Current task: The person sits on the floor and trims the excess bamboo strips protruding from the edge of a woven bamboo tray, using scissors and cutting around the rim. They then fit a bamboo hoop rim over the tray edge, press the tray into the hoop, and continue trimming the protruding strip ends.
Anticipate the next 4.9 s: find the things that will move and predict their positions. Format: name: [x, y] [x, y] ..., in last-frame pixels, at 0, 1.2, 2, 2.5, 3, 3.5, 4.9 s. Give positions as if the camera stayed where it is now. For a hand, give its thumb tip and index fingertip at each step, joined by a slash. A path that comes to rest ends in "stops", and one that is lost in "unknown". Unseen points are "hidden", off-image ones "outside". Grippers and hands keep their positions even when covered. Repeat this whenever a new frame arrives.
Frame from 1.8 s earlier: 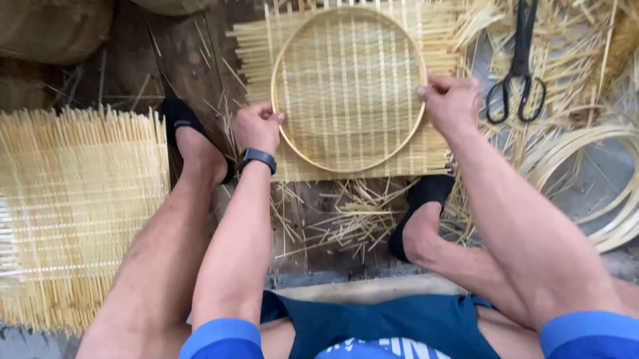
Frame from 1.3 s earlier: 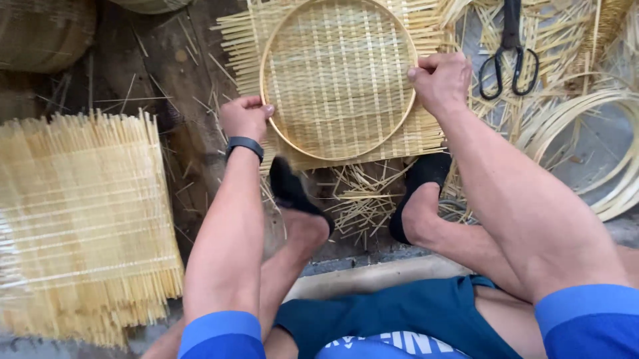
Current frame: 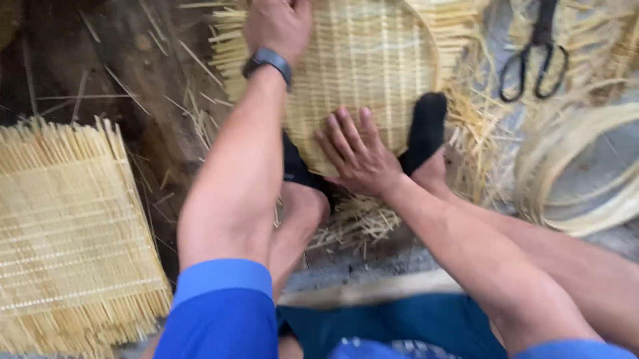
thin bamboo hoop: [359, 80] [348, 107] [347, 107] [345, 103] [362, 119] [342, 128] [360, 121]
woven bamboo mat: [357, 80] [348, 108] [345, 109] [342, 105] [362, 119] [342, 128] [360, 117]
black scissors: [540, 40] [540, 40] [540, 40] [540, 40] [540, 40] [540, 40] [491, 90]
left hand: outside [326, 15]/[311, 35] [297, 8]/outside [268, 46]/[277, 75] [240, 99]/[247, 113] [268, 102]/[270, 105] [346, 174]/[380, 96]
right hand: [326, 176]/[321, 126] [384, 30]/[378, 21] [303, 11]/[304, 18] [302, 11]/[318, 17] [553, 115]/[557, 90] [397, 122]/[406, 131] [478, 124]/[486, 117]

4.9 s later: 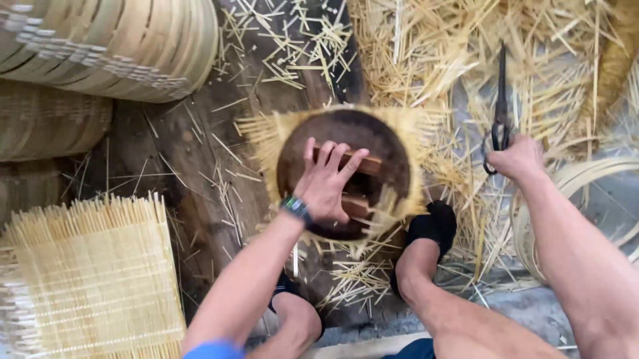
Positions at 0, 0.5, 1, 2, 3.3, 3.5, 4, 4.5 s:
thin bamboo hoop: [344, 174] [331, 169] [331, 176] [336, 179] [330, 186] [333, 186] [331, 190] [331, 195]
woven bamboo mat: [344, 170] [329, 165] [331, 174] [334, 179] [329, 186] [331, 186] [326, 190] [326, 194]
black scissors: [500, 120] [456, 154] [443, 161] [403, 136] [410, 134] [385, 128] [383, 134] [376, 133]
dark round wooden mold: [344, 174] [330, 168] [332, 173] [334, 177] [329, 184] [331, 184] [329, 188] [329, 192]
left hand: [346, 222]/[365, 148] [377, 176]/[320, 143] [365, 190]/[336, 139] [353, 216]/[351, 155] [331, 217]/[356, 198] [326, 217]/[355, 199] [360, 173]/[303, 176] [364, 197]/[312, 172]
right hand: [492, 154]/[501, 146] [450, 175]/[431, 185] [434, 179]/[460, 175] [411, 149]/[437, 126] [425, 147]/[448, 132] [403, 141]/[428, 135] [412, 144]/[422, 134] [410, 136]/[421, 135]

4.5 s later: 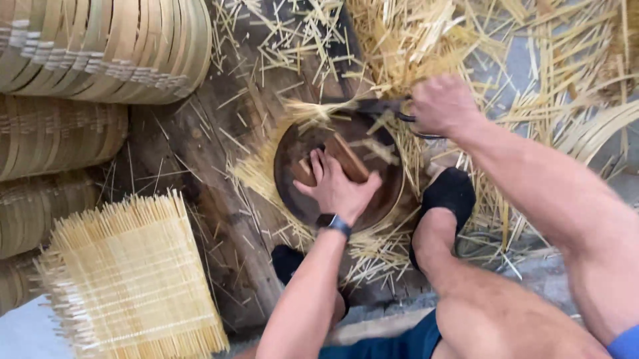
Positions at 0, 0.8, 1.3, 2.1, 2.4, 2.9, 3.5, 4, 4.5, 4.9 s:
thin bamboo hoop: [339, 171] [343, 170] [346, 173] [344, 170] [345, 175] [345, 181] [352, 159] [366, 161] [361, 168] [352, 164]
black scissors: [384, 106] [394, 107] [393, 111] [418, 109] [395, 111] [382, 112] [520, 44] stops
dark round wooden mold: [339, 171] [344, 170] [346, 173] [344, 171] [345, 175] [345, 182] [351, 161] [363, 164] [359, 170] [352, 164]
left hand: [375, 171]/[321, 152] [368, 200]/[349, 155] [361, 200]/[365, 159] [347, 211]/[370, 186] [346, 210]/[369, 191] [342, 213]/[361, 209] [392, 171]/[378, 153] [351, 89]/[340, 97] [316, 96]/[308, 107] [290, 150]/[287, 150]
right hand: [420, 105]/[432, 101] [418, 117]/[443, 100] [419, 119]/[435, 95] [439, 109]/[457, 104] [418, 121]/[442, 107] [413, 117]/[423, 94] [463, 103]/[489, 92] [414, 135]/[418, 136] [412, 146]/[421, 141] [409, 161]/[415, 157]

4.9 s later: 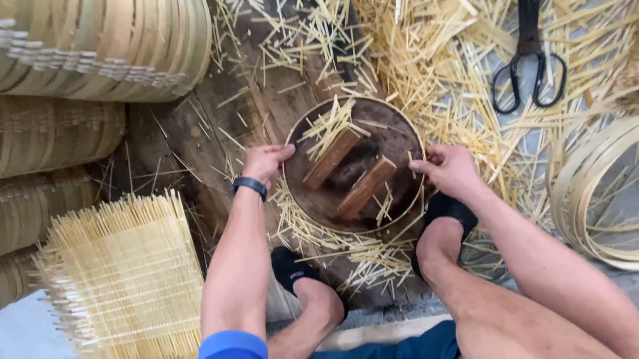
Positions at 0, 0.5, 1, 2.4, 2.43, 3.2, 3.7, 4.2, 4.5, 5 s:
thin bamboo hoop: [354, 165] [359, 154] [358, 147] [376, 134] [361, 127] [327, 147] [344, 129] outside outside outside
woven bamboo mat: hidden hidden hidden [369, 114] [359, 115] [327, 147] [344, 129] outside outside outside
dark round wooden mold: [354, 165] [358, 155] [356, 148] [382, 144] [391, 152] [325, 138] stops
left hand: [292, 148]/[289, 148] [298, 180]/[297, 185] [332, 208]/[330, 200] [326, 149]/[315, 115] [313, 145]/[302, 112] [241, 114]/[259, 131] [397, 194]/[401, 166] [59, 42]/[53, 9] outside outside
right hand: [413, 164]/[419, 160] [417, 160]/[421, 163] [418, 166]/[418, 162] [398, 160]/[397, 150] [409, 167]/[406, 152] [411, 195]/[398, 183] [432, 183]/[429, 178] [436, 181]/[433, 177] [434, 183]/[428, 179] [433, 188]/[427, 184]

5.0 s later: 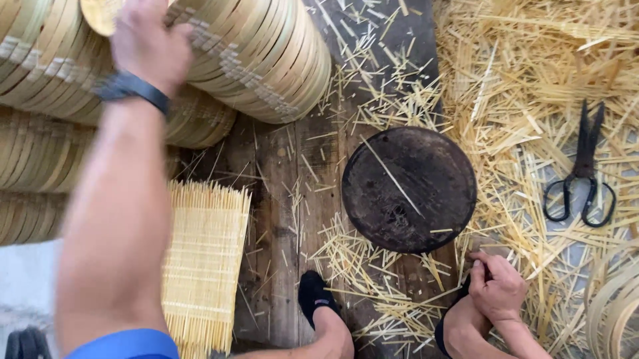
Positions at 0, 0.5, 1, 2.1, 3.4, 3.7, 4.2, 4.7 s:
dark round wooden mold: [408, 189] [408, 189] [389, 182] [390, 180] hidden hidden hidden hidden
woven bamboo mat: [192, 261] [192, 261] [150, 215] [187, 237] [414, 184] [417, 183] [416, 177] [417, 177]
left hand: [195, 27]/[185, 5] [238, 251]/[207, 239] [156, 227]/[158, 229] [257, 251]/[212, 233] [377, 221]/[361, 195] [344, 197]/[335, 189] [347, 193]/[301, 166] [394, 252]/[413, 209]
right hand: [478, 262]/[472, 256] [470, 251]/[465, 249] [425, 215]/[426, 225] [424, 231]/[425, 245] [475, 207]/[475, 201] [476, 207]/[479, 200] [479, 202]/[487, 198] [476, 198]/[483, 190]

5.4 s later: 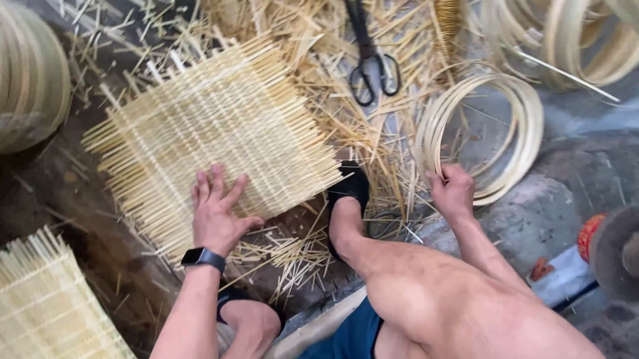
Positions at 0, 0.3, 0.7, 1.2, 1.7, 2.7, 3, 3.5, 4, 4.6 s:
thin bamboo hoop: hidden [520, 123] [543, 116] [499, 127] [481, 127] [210, 107] [207, 126] [185, 121] [202, 134] [226, 152]
thin bamboo hoop: hidden [522, 125] [567, 107] [508, 118] [489, 134] hidden hidden hidden hidden hidden
left hand: [263, 222]/[247, 177] [263, 219]/[246, 173] [263, 218]/[244, 171] [265, 218]/[247, 172] [269, 221]/[252, 175] [61, 165]/[100, 172] [64, 167]/[91, 179] [90, 187]/[115, 189] [112, 194]/[114, 180] [173, 200]/[161, 194]
right hand: [430, 171]/[438, 172] [489, 161]/[495, 169] [503, 166]/[500, 166] [460, 156]/[479, 131] [443, 147]/[442, 154] outside [298, 35]/[271, 7] [282, 64]/[266, 42] [280, 99]/[272, 76] [280, 110]/[282, 102]

